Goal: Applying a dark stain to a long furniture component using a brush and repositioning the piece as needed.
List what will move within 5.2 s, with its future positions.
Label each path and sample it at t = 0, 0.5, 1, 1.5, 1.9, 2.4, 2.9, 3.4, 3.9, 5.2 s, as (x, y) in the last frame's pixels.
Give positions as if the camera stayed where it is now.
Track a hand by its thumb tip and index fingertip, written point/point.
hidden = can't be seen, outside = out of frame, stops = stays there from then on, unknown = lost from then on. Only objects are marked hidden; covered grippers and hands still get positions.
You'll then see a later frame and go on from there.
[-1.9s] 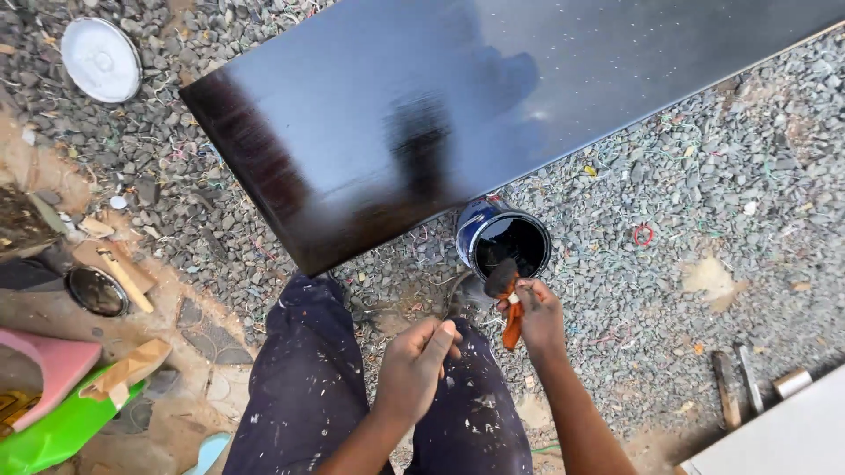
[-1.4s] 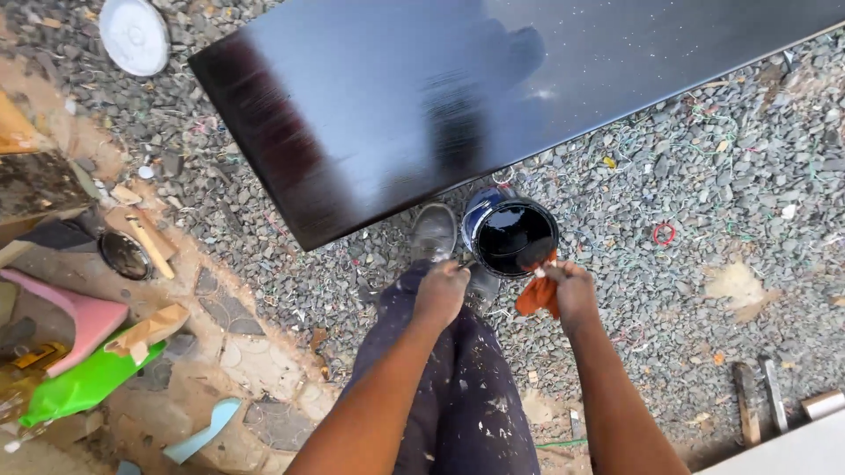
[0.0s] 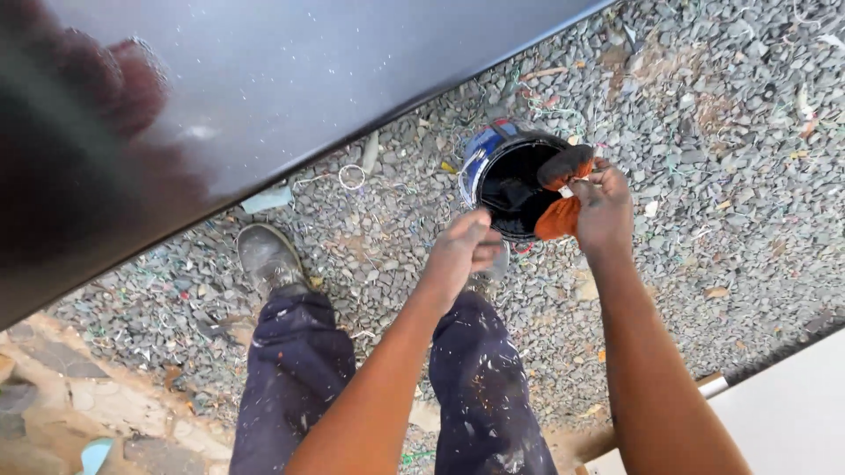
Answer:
orange cloth staining pad: (565, 185) (528, 173) (532, 167) (519, 179) (520, 203) (516, 213) (304, 154) (553, 104) (263, 222) (349, 105)
left hand: (488, 222)/(478, 214) (454, 321)/(464, 311) (439, 307)/(453, 300) (433, 304)/(449, 296) (426, 302)/(445, 293) (390, 287)/(413, 277) (331, 268)/(351, 262) (327, 256)/(355, 251) (294, 253)/(333, 248) (284, 236)/(331, 215)
right hand: (573, 187)/(579, 186) (533, 184)/(536, 177) (539, 179)/(532, 170) (542, 184)/(529, 170) (527, 199)/(523, 197) (521, 195)/(504, 197) (315, 163)/(328, 174) (543, 122)/(549, 114) (289, 240)/(297, 227) (354, 100)/(360, 91)

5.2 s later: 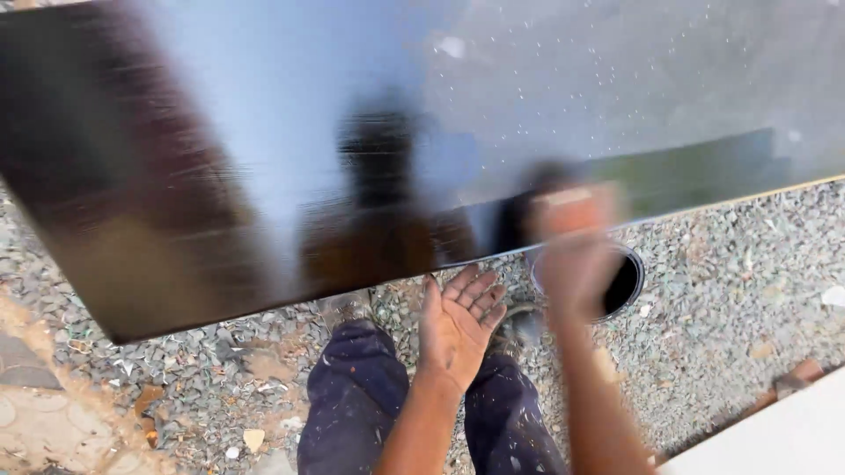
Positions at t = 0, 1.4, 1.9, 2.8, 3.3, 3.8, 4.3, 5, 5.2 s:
orange cloth staining pad: (561, 198) (657, 124) (415, 228) (584, 259) (582, 269) (581, 281) (598, 291) (547, 95) (596, 53)
left hand: (429, 277)/(474, 268) (423, 275)/(465, 266) (428, 278)/(455, 263) (578, 333)/(575, 321) (570, 328)/(569, 319) (558, 325)/(561, 316) (557, 315)/(572, 322) (430, 201)/(468, 224) (416, 196)/(420, 241)
right hand: (566, 195)/(582, 193) (658, 127)/(675, 121) (425, 239)/(440, 209) (588, 273)/(582, 266) (601, 274)/(590, 256) (583, 278)/(578, 281) (601, 276)/(593, 282) (554, 92)/(563, 87) (569, 50)/(568, 55)

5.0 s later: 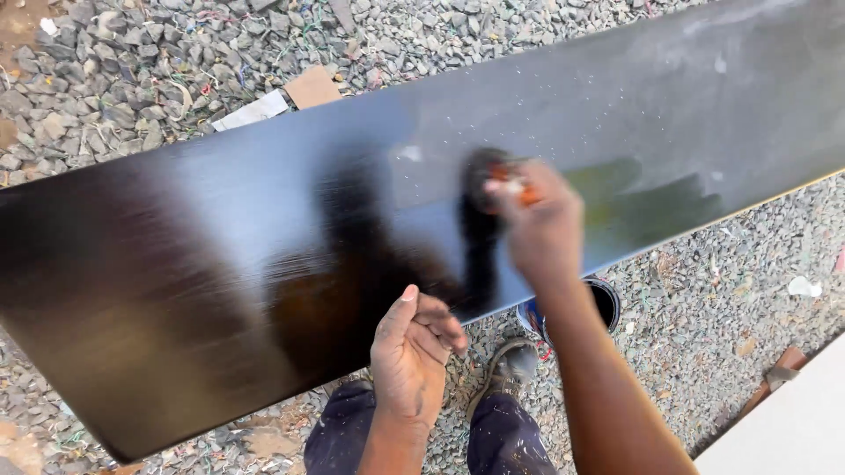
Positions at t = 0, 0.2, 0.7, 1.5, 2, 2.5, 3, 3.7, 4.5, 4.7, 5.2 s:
orange cloth staining pad: (498, 182) (532, 147) (396, 209) (330, 239) (683, 111) (280, 218) (481, 131) (582, 56) outside (660, 10) (208, 122)
left hand: (409, 293)/(446, 309) (396, 290)/(405, 333) (276, 251)/(298, 299) (147, 259)/(215, 301) (144, 266)/(215, 292) (41, 265)/(134, 261) (99, 239)/(126, 204) (262, 221)/(286, 185) (451, 186)/(472, 190) (388, 204)/(423, 206) (16, 389)/(120, 337)
right hand: (503, 179)/(511, 174) (510, 147)/(509, 149) (402, 204)/(412, 222) (343, 240)/(352, 244) (667, 113)/(676, 102) (294, 234)/(296, 240) (477, 136)/(480, 140) (581, 62)/(580, 63) outside (673, 1)/(659, 5) (207, 111)/(213, 109)

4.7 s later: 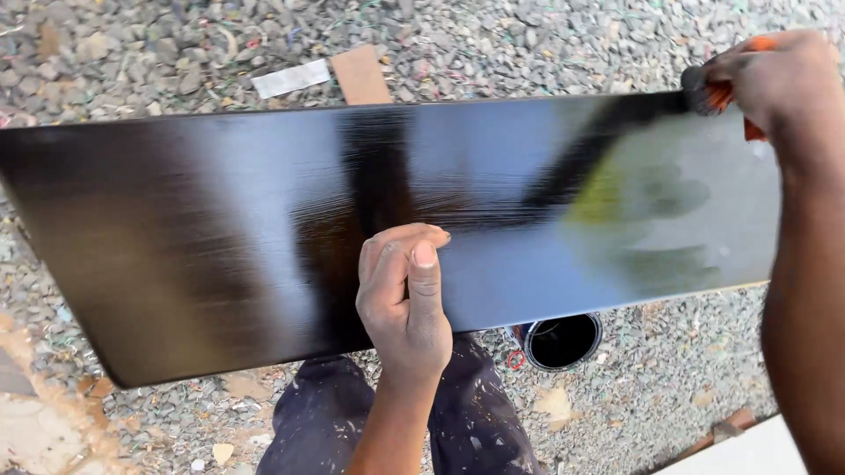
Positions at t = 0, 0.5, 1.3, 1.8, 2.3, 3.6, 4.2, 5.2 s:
blue tin of dark stain: (558, 340) (558, 340) (558, 340) (558, 340) (558, 340) (617, 329) (679, 316) (654, 310)
orange cloth staining pad: (714, 90) (267, 111) (80, 315) (339, 431) (588, 417) (664, 355) (728, 342) (675, 304)
left hand: (422, 251)/(449, 249) (72, 338)/(160, 304) outside outside (522, 410)/(520, 403) (656, 343)/(611, 329) (728, 369)/(681, 347) (706, 410)/(672, 387)
right hand: (729, 85)/(715, 85) (269, 101)/(275, 102) (83, 321)/(80, 310) (353, 447)/(362, 435) (589, 421)/(591, 403) (670, 345)/(668, 352) (737, 344)/(735, 344) (676, 315)/(667, 313)

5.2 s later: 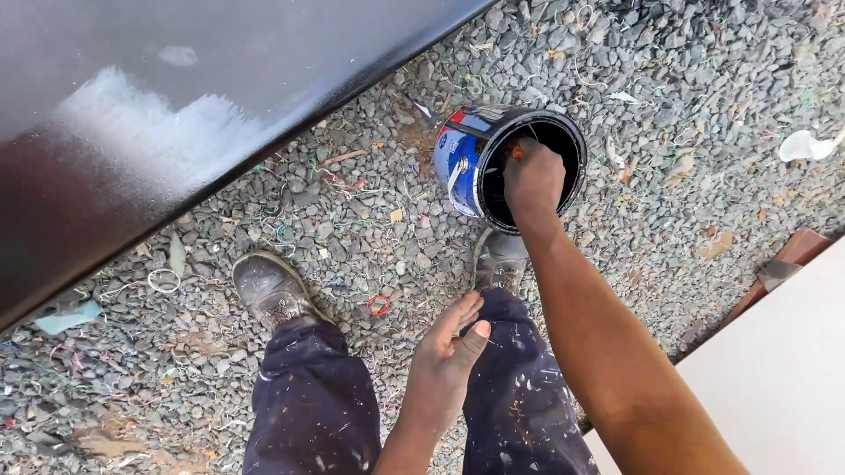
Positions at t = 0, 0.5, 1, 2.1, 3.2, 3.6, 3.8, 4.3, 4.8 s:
orange cloth staining pad: (519, 150) (526, 179) (530, 194) (381, 181) (539, 15) outside outside (417, 137) (54, 273)
left hand: (486, 323)/(477, 293) (472, 314)/(468, 286) (464, 310)/(466, 282) (331, 278)/(376, 259) (268, 255)/(340, 236) (306, 248)/(377, 230) (333, 244)/(401, 232) (272, 280)/(347, 251) (285, 310)/(322, 271)
right hand: (527, 166)/(513, 170) (543, 166)/(524, 166) (532, 181)/(528, 190) (372, 184)/(387, 133) (544, 35)/(533, 25) (626, 2)/outside outside (420, 117)/(407, 108) (76, 284)/(83, 302)

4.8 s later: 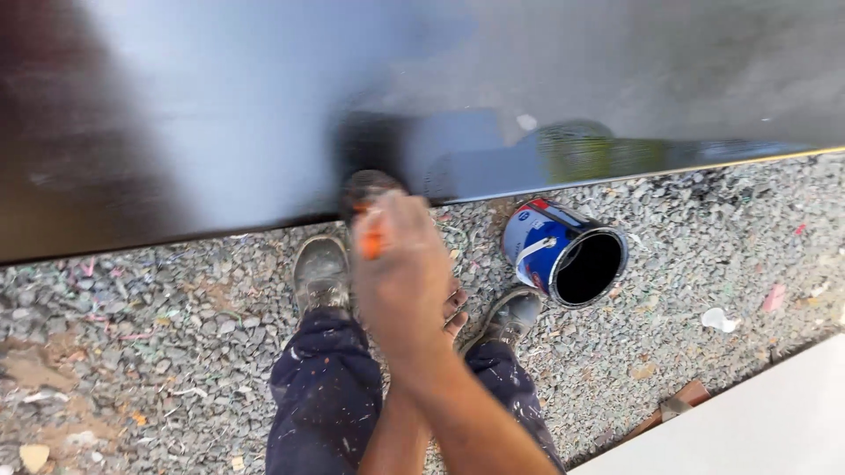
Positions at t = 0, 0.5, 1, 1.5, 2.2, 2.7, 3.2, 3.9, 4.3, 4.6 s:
orange cloth staining pad: (371, 206) outside (297, 184) (820, 117) (223, 150) (831, 107) (283, 99) (587, 296) (576, 252) (572, 242)
left hand: (403, 295)/(437, 275) (442, 274)/(491, 270) (418, 272)/(453, 253) (430, 246)/(491, 224) (378, 244)/(444, 219) (416, 228)/(483, 213) (417, 253)/(435, 233) (514, 322)/(520, 314) (533, 334)/(537, 328) (533, 333)/(536, 327)
right hand: (373, 218)/(386, 234) (844, 150)/outside (320, 190)/(324, 201) (824, 122)/(823, 122) (238, 171)/(248, 172) (822, 97)/(840, 93) (293, 101)/(303, 107) (608, 289)/(596, 286) (573, 255)/(571, 262) (574, 259)/(570, 239)

